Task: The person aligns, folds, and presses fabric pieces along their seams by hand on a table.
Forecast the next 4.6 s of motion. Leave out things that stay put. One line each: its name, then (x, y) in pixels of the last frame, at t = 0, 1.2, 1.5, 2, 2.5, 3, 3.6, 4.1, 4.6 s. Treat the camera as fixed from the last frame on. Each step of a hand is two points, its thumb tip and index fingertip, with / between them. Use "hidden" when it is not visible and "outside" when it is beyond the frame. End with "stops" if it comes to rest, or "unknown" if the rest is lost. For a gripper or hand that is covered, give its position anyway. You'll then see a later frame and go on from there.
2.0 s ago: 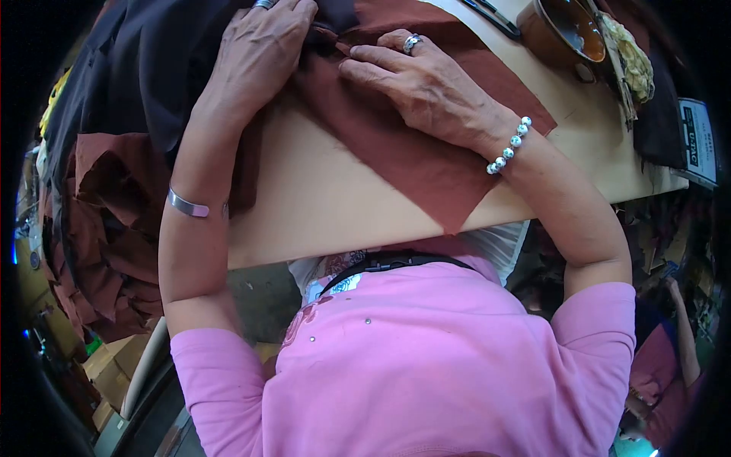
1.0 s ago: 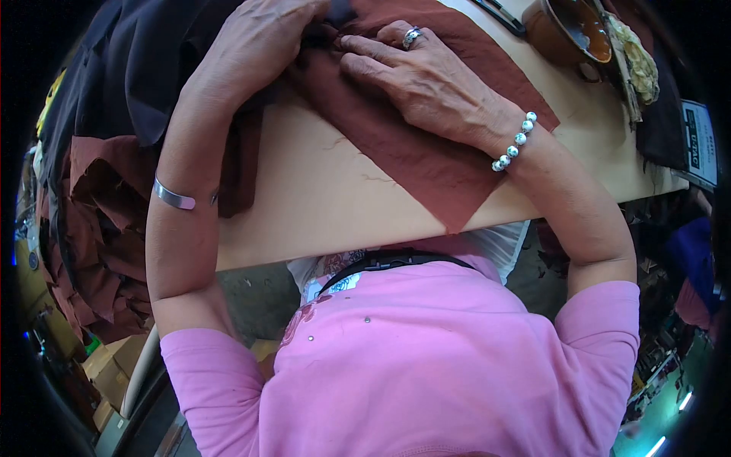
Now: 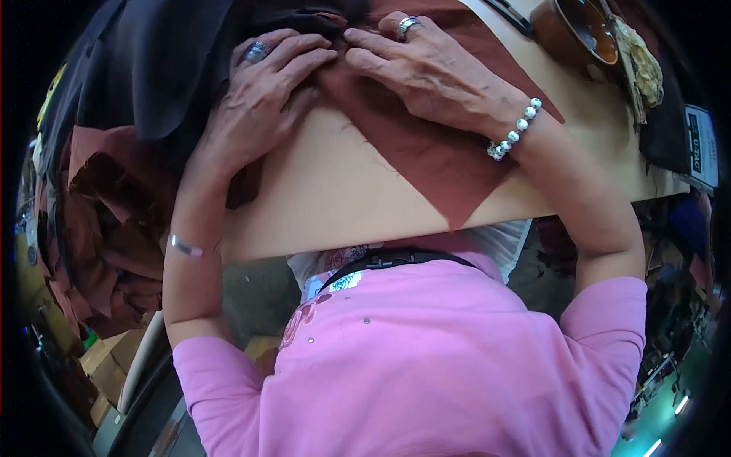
rust-brown zippered fabric panel with dark lining: (333, 55) (333, 43) (350, 43) (345, 33) (236, 52) (245, 65) (251, 72) (253, 69) (277, 67)
left hand: (303, 85)/(329, 51) (301, 67)/(320, 51) (311, 65)/(347, 42) (314, 58)/(347, 33) (226, 38)/(266, 31) (301, 77)/(317, 62) (314, 77)/(318, 49) (325, 82)/(320, 45) (355, 95)/(325, 41)
right hand: (393, 69)/(354, 55) (407, 88)/(381, 71) (427, 106)/(405, 82) (517, 159)/(495, 117) unknown

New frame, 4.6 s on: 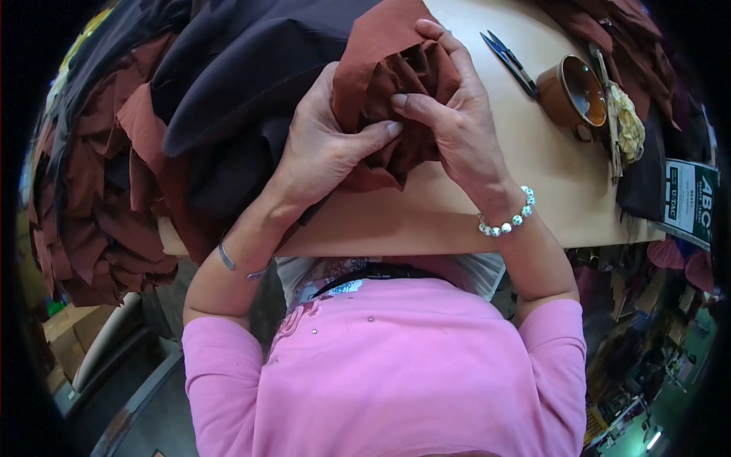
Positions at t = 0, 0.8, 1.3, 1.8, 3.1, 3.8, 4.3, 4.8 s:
rust-brown zippered fabric panel with dark lining: (337, 86) (330, 91) (329, 92) (332, 96) (286, 130) (298, 118) (283, 131) (234, 50)
left hand: (395, 126)/(381, 75) (377, 123)/(366, 72) (382, 127)/(370, 72) (384, 130)/(379, 78) (213, 227)/(207, 200) (139, 77)/(136, 44) (174, 184)/(152, 173) (57, 139)/(83, 89)
right hand: (394, 99)/(415, 25) (405, 121)/(404, 29) (412, 122)/(401, 36) (403, 119)/(399, 39) (401, 214)/(348, 158) (564, 60)/(571, 22) (421, 189)/(373, 166) outside

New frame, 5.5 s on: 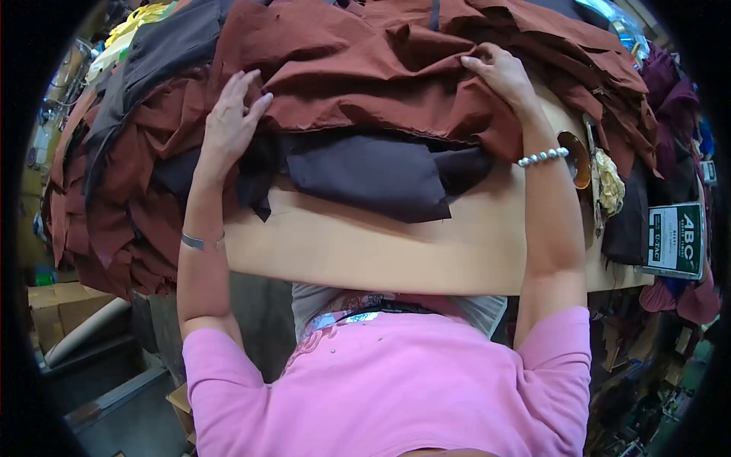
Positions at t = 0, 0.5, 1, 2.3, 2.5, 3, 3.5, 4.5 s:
rust-brown zippered fabric panel with dark lining: (365, 109) (358, 139) (366, 150) (359, 167) (366, 161) (355, 137) (388, 135) (504, 183)
left hand: (266, 96)/(253, 70) (216, 81)/(214, 65) (247, 78)/(300, 36) (272, 141)/(274, 125) (270, 154)/(271, 136) (221, 139)/(207, 120) (170, 169)/(170, 132) (131, 233)/(129, 193)
right hand: (468, 55)/(483, 45) (400, 200)/(393, 144) (391, 217)/(379, 217) (451, 157)/(445, 138) (473, 133)/(469, 115) (502, 117)/(500, 90) (510, 106)/(519, 74) (525, 192)/(497, 149)

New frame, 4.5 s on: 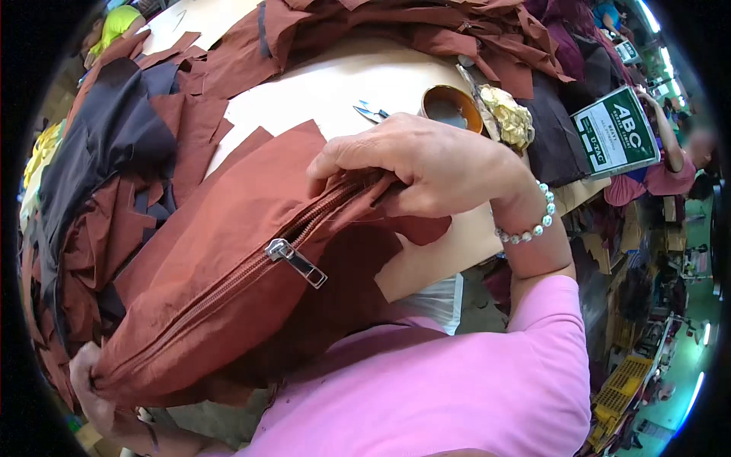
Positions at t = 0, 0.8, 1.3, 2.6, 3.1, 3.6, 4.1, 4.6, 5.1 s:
rust-brown zippered fabric panel with dark lining: (257, 257) outside (300, 4) (390, 45) stops
rust-brown fabric panel with dark lining: (103, 149) (103, 149) (103, 149) (204, 179) (200, 193) (220, 226) (231, 237) (248, 238) (254, 240)
left hand: (106, 368)/(89, 338) (281, 14)/outside (189, 91)/(185, 59) (203, 230)/(195, 216) (218, 218)/(208, 183) (181, 299)/(177, 282) (182, 319)/(176, 304) (183, 315)/(176, 295) (222, 306)/(211, 286)
right hand: (375, 194)/(312, 174) outside outside (312, 145)/(306, 119) (284, 280)/(256, 278) (316, 184)/(286, 149) (296, 189)/(279, 161) (293, 193)/(272, 163) (295, 195)/(273, 178)

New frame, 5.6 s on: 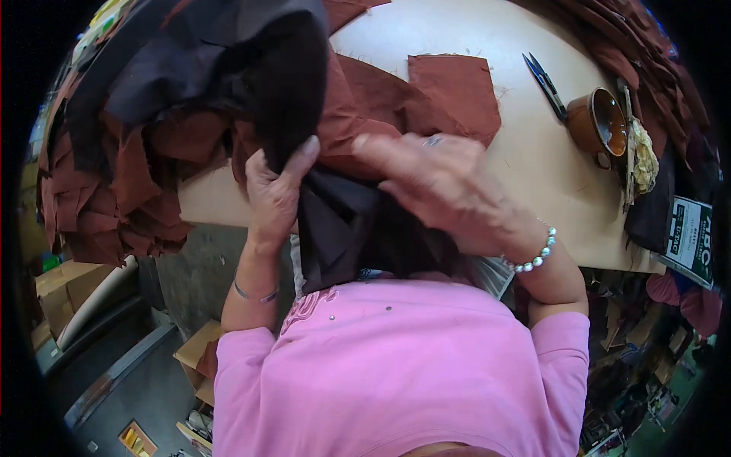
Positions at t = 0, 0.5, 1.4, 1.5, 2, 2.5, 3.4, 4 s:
rust-brown fabric panel with dark lining: (320, 126) (280, 124) (394, 21) (398, 23) (394, 27) (407, 54) (412, 61) (408, 62)
left hand: (310, 148)/(311, 131) (163, 177)/(133, 160) outside (394, 19)/(403, 5) (402, 79)/(408, 52) (449, 139)/(452, 124) (425, 46)/(415, 16) (395, 43)/(399, 36)
right hand: (395, 188)/(362, 152) (481, 47)/(477, 29) (482, 90)/(485, 48) (489, 87)/(496, 53) (468, 38)/(472, 15) (490, 120)/(493, 102) (493, 51)/(490, 21) (490, 61)/(481, 18)

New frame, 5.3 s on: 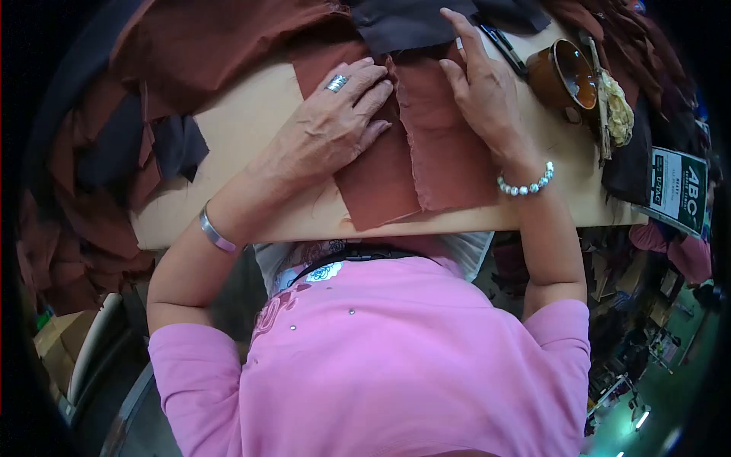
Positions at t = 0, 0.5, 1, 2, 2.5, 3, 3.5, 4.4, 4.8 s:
rust-brown fabric panel with dark lining: (360, 46) (371, 46) (353, 29) (358, 66) (362, 74) (362, 76) (361, 60) (359, 50) (360, 48)
left hand: (377, 118)/(394, 84) (369, 123)/(392, 101) (330, 52)/(328, 15) (361, 178)/(395, 150) (361, 183)/(399, 153) (364, 204)/(407, 186) (354, 153)/(396, 127) (354, 126)/(396, 101) (360, 167)/(411, 143)
right hand: (451, 61)/(457, 4) (457, 78)/(454, 34) (587, 71)/(598, 47) (455, 140)/(459, 94) (458, 161)/(464, 116) (458, 159)/(463, 116) (457, 109)/(462, 63) (462, 87)/(460, 44) (460, 89)/(456, 50)

